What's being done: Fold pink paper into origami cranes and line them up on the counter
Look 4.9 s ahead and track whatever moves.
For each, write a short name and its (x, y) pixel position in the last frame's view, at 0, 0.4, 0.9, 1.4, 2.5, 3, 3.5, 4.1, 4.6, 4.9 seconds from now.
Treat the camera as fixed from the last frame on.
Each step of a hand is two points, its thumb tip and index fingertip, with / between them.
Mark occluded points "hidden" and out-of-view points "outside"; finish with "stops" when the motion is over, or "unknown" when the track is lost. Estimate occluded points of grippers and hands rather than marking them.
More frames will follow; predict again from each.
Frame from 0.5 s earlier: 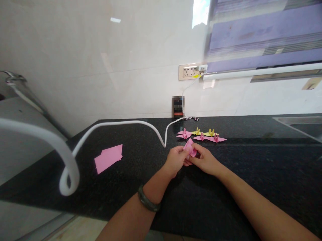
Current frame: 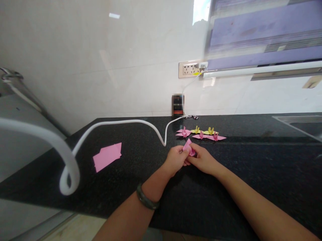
pink origami crane: (189, 147) (190, 147) (190, 148) (189, 145) (191, 149) (191, 149) (191, 151) (190, 153) (191, 154) (185, 148)
left hand: (191, 148)/(192, 154) (192, 149)/(192, 154) (188, 149)/(191, 154) (186, 144)/(190, 151) (189, 147)/(191, 152) (188, 147)/(190, 151) (190, 147)/(192, 153) (191, 150)/(192, 155) (191, 148)/(193, 155) (186, 145)/(188, 150)
right hand: (189, 156)/(189, 155) (188, 157)/(187, 155) (188, 156)/(189, 155) (188, 152)/(189, 153) (194, 151)/(193, 145) (193, 148)/(194, 139) (192, 146)/(191, 140) (192, 145)/(190, 144) (192, 145)/(189, 143) (188, 152)/(187, 147)

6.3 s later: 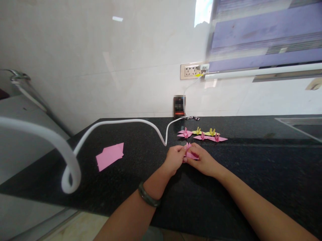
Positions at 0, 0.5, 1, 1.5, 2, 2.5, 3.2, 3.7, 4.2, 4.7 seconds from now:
right hand: (186, 159)/(190, 160) (189, 153)/(189, 155) (190, 152)/(191, 155) (189, 153)/(190, 156) (189, 152)/(191, 155) (188, 156)/(190, 156) (187, 156)/(189, 156) (188, 156)/(191, 157) (189, 153)/(188, 154) (191, 149)/(187, 151)

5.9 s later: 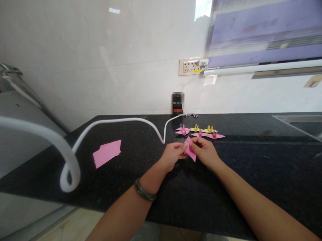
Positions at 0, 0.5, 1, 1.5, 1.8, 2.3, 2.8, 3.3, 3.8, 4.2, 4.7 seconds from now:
right hand: (190, 144)/(188, 144) (192, 143)/(190, 147) (192, 143)/(192, 146) (191, 144)/(191, 144) (192, 142)/(190, 144) (191, 143)/(192, 145) (189, 146)/(190, 150) (189, 146)/(188, 148) (188, 147)/(188, 150) (189, 145)/(190, 142) (189, 145)/(187, 145)

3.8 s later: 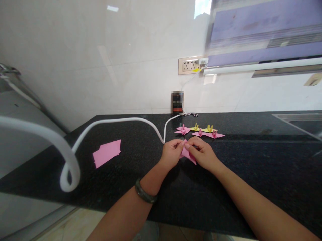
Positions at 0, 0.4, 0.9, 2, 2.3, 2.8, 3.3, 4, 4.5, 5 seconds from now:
left hand: (186, 143)/(187, 144) (185, 143)/(187, 145) (185, 143)/(186, 145) (186, 146)/(188, 146) (186, 146)/(188, 146) (189, 147)/(191, 149) stops
right hand: (188, 146)/(188, 150) (189, 144)/(190, 142) (189, 144)/(187, 144) (189, 144)/(189, 144) (189, 144)/(189, 144) (190, 146)/(189, 147) stops

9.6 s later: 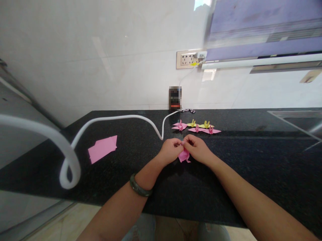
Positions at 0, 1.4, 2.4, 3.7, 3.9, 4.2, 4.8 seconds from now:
pink origami crane: (184, 154) (184, 155) (186, 151) (183, 149) (186, 150) (185, 150) (188, 145)
left hand: (184, 147)/(184, 147) (183, 147)/(184, 148) (186, 145)/(187, 147) (183, 139)/(187, 141) (184, 139)/(187, 145) (184, 139)/(187, 145) (183, 140)/(186, 140)
right hand: (185, 144)/(185, 146) (185, 144)/(186, 147) (185, 140)/(186, 143) (187, 138)/(187, 141) (187, 138)/(187, 140) (187, 138)/(188, 141) (189, 136)/(188, 131)

